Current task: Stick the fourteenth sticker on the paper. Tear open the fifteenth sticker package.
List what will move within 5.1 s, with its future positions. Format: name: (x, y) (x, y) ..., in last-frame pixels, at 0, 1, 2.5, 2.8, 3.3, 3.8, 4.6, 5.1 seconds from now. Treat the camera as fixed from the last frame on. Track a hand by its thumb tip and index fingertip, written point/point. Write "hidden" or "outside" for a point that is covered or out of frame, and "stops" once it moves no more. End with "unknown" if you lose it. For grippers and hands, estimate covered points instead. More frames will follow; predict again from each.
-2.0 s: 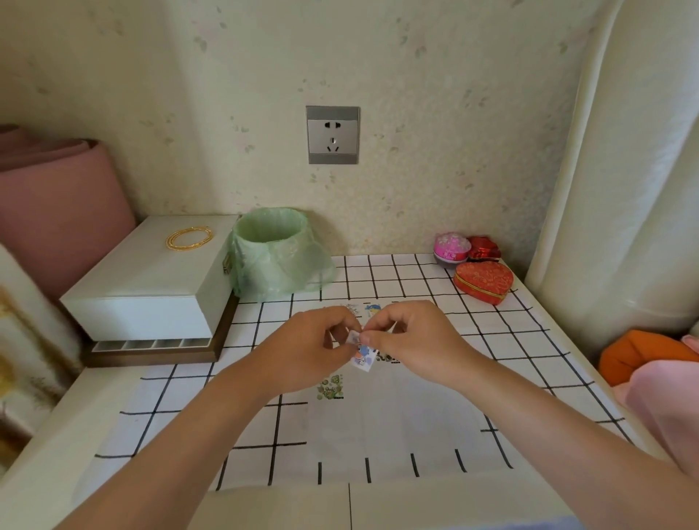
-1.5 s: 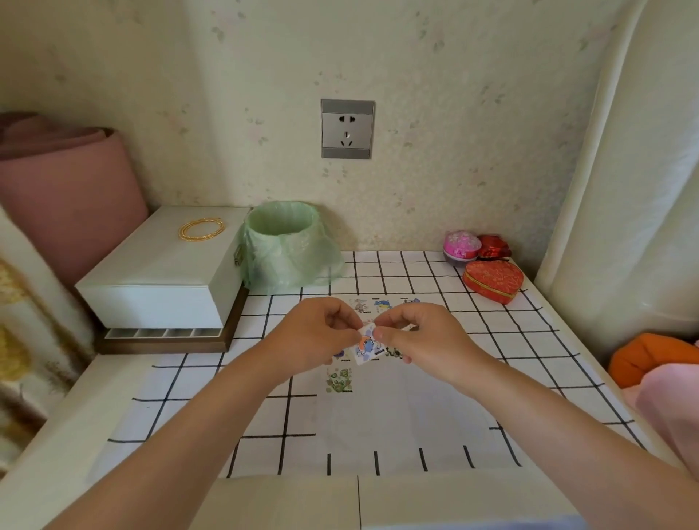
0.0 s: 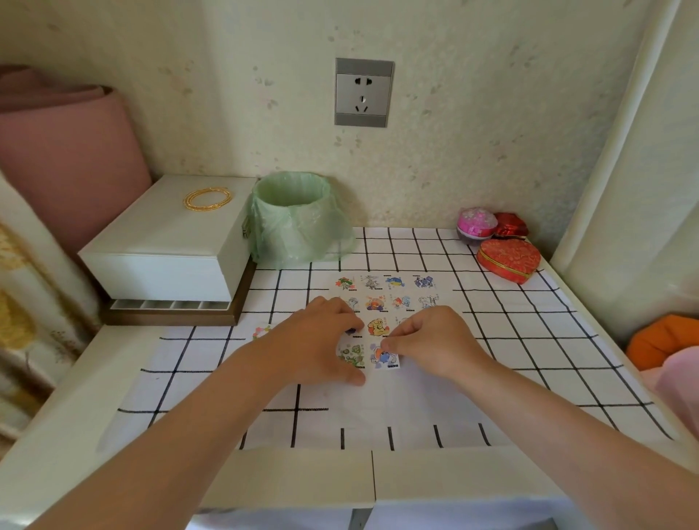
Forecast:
pink and yellow wreath sticker: (263, 331) (263, 331) (263, 331) (263, 331) (263, 331) (263, 331) (270, 341) (269, 347)
left hand: (369, 375)/(370, 316) (365, 377)/(380, 363) (379, 410)/(377, 350) (372, 378)/(375, 365) (391, 404)/(384, 337) (374, 369)/(366, 319) (260, 358)/(268, 338) (260, 358)/(261, 324)
right hand: (378, 345)/(387, 345) (380, 341)/(394, 340) (407, 394)/(381, 350) (411, 384)/(381, 355) (405, 389)/(387, 344) (399, 364)/(392, 367) (255, 353)/(270, 334) (265, 362)/(270, 335)

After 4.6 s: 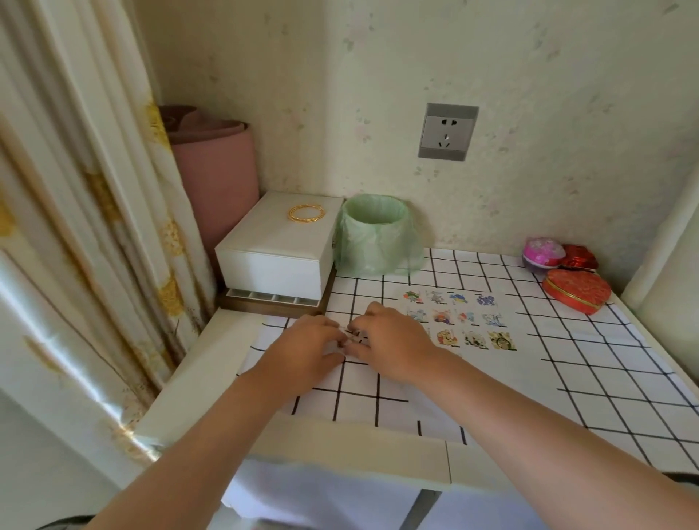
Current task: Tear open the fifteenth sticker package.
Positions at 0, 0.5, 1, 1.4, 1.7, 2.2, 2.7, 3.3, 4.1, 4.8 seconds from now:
pink and yellow wreath sticker: (352, 338) (351, 342) (394, 328) (433, 331) (455, 329) (461, 326) (471, 311) (469, 310) (470, 313) (474, 301)
left hand: (345, 350)/(351, 334) (345, 350)/(346, 322) (374, 315)/(382, 311) (421, 314)/(426, 314) (445, 309)/(453, 312) (463, 313)/(461, 312) (473, 297)/(474, 297) (467, 300)/(471, 298) (473, 303)/(476, 300) (472, 297)/(474, 302)
right hand: (342, 345)/(351, 331) (349, 354)/(353, 332) (392, 330)/(394, 323) (446, 323)/(438, 320) (468, 325)/(462, 323) (474, 313)/(468, 316) (486, 293)/(475, 306) (479, 298)/(470, 309) (484, 301)/(481, 318) (478, 293)/(471, 306)

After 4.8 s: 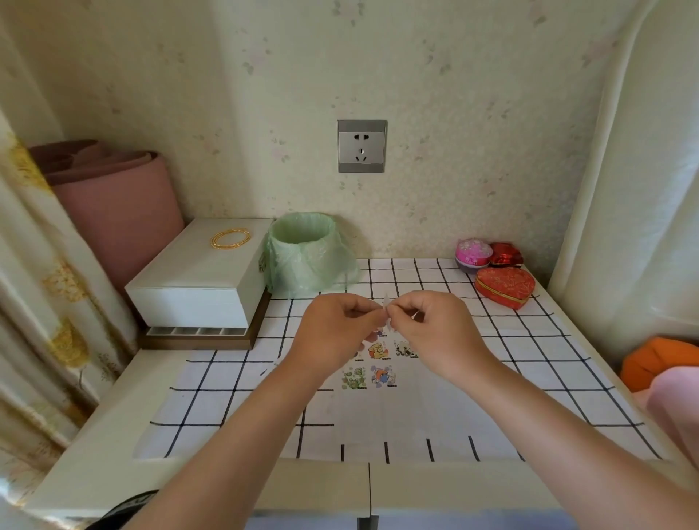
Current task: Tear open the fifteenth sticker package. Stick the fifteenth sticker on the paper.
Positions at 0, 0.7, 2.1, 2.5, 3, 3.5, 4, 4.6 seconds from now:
pink and yellow wreath sticker: (383, 315) (341, 294) (361, 303) (391, 325) (403, 325) (404, 340) (408, 344) (414, 325)
left hand: (384, 311)/(386, 315) (325, 301)/(326, 304) (350, 315)/(352, 322) (388, 324)/(387, 347) (388, 323)/(388, 329) (388, 334)/(390, 341) (391, 335)/(393, 342) (398, 337)/(403, 341)
right hand: (390, 306)/(383, 320) (358, 291)/(349, 298) (367, 313)/(366, 310) (401, 323)/(399, 325) (414, 332)/(412, 329) (417, 324)/(413, 326) (423, 328)/(416, 334) (429, 319)/(428, 321)

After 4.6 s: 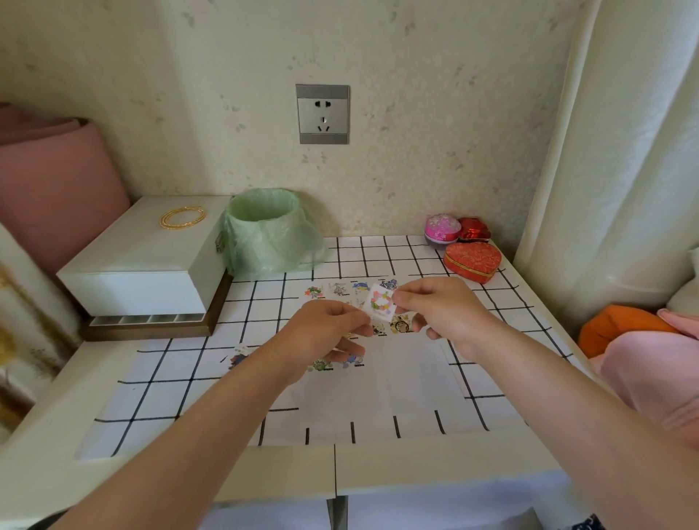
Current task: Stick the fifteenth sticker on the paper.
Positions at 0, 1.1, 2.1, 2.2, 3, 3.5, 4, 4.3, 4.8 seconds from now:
pink and yellow wreath sticker: (380, 303) (382, 355) stops
left hand: (363, 316)/(369, 320) (366, 373)/(363, 326) (366, 369)/(377, 339) (364, 369)/(378, 345) (388, 395)/(376, 341) (383, 399)/(375, 343) (387, 404)/(384, 346) (376, 384)/(383, 356) (350, 341)/(349, 306)
right hand: (396, 296)/(395, 298) (376, 344)/(384, 341) (373, 347)/(385, 342) (374, 346)/(386, 340) (412, 378)/(387, 359) (417, 359)/(392, 343) (413, 369)/(388, 361) (414, 369)/(395, 371) (375, 373)/(369, 335)

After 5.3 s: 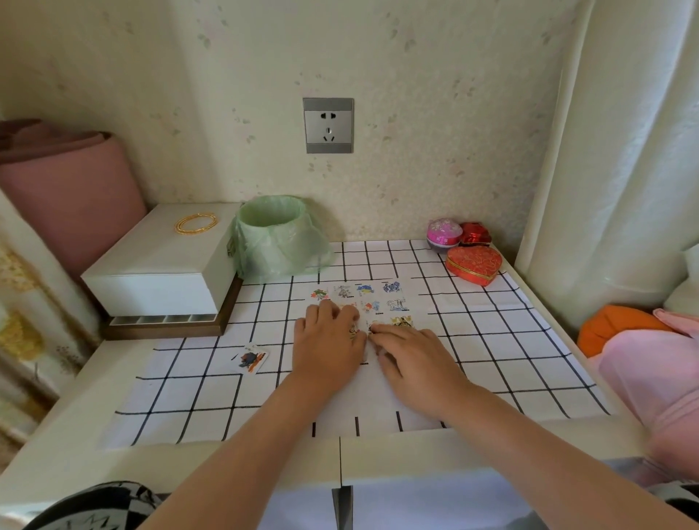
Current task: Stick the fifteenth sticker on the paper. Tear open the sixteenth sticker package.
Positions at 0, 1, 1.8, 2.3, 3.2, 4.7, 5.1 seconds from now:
left hand: (361, 327)/(354, 312) (369, 329)/(354, 297) (360, 350)/(360, 312) (357, 371)/(356, 325) (341, 376)/(324, 330) (240, 360)/(243, 339) (241, 360)/(246, 344)
right hand: (378, 349)/(366, 336) (392, 323)/(377, 303) (376, 355)/(371, 314) (368, 360)/(374, 315) (362, 382)/(384, 328) (249, 365)/(257, 340) (249, 380)/(258, 340)

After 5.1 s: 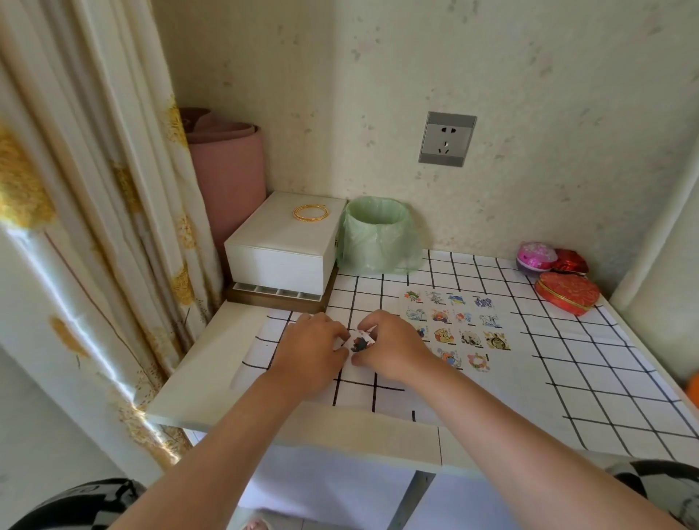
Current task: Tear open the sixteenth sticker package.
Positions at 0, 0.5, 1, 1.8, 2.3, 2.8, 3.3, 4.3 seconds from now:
dark blue and red cartoon sticker: (358, 343) (367, 343) (421, 317) (456, 286) (459, 291) (461, 293) (465, 295) (462, 291)
left hand: (347, 340)/(349, 326) (358, 323)/(358, 323) (423, 309)/(420, 304) (466, 277)/(464, 279) (468, 285)/(468, 287) (472, 289)/(472, 291) (476, 292)/(476, 293) (474, 286)/(473, 287)
right hand: (351, 359)/(358, 326) (375, 332)/(375, 333) (438, 308)/(431, 308) (472, 278)/(457, 287) (480, 285)/(468, 293) (483, 291)/(474, 297) (488, 295)/(476, 304) (484, 287)/(479, 299)

